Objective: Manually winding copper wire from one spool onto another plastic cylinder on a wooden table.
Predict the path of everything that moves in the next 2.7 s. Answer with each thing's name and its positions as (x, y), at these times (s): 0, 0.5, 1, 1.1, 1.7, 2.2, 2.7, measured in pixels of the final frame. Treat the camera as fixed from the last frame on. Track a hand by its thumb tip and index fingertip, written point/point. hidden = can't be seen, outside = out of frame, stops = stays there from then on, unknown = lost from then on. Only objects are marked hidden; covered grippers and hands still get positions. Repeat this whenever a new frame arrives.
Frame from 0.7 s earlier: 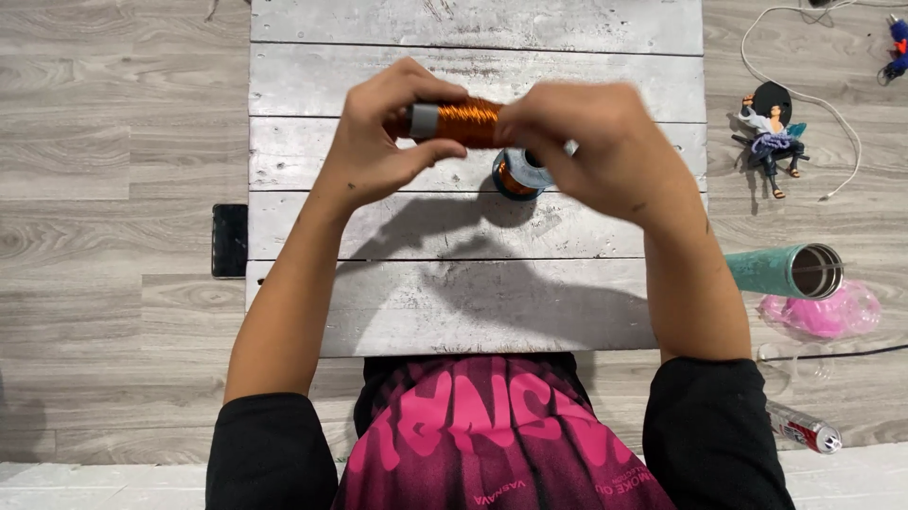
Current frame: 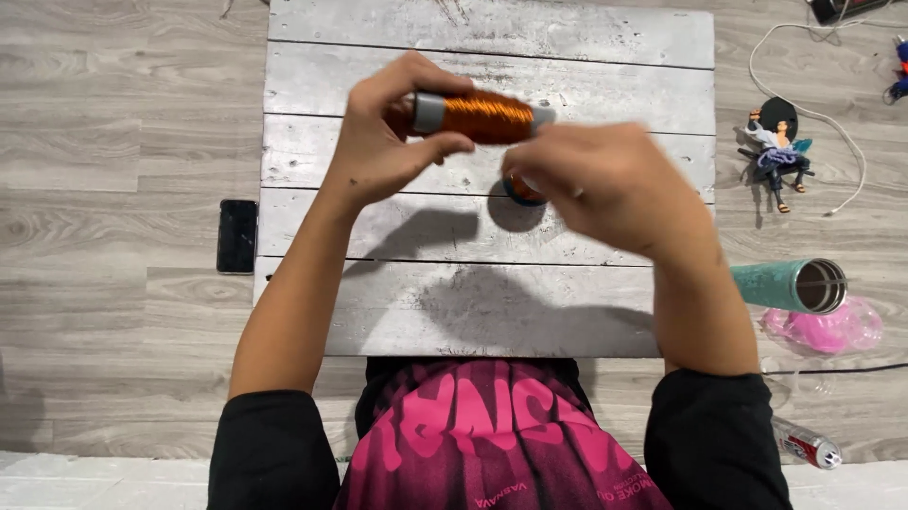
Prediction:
gray plastic cylinder wound with copper wire: (482, 118) (466, 109) (473, 134) (489, 164) (500, 197) (505, 154) (475, 129)
left hand: (480, 151)/(468, 92) (453, 133)/(443, 83) (474, 164)/(462, 107) (475, 193)/(478, 133) (467, 219)/(482, 167) (456, 168)/(454, 118) (462, 152)/(457, 107)
right hand: (527, 174)/(513, 167) (486, 159)/(473, 153) (519, 162)/(498, 153) (528, 141)/(508, 138) (528, 77)/(520, 88) (485, 145)/(464, 120) (507, 144)/(496, 138)

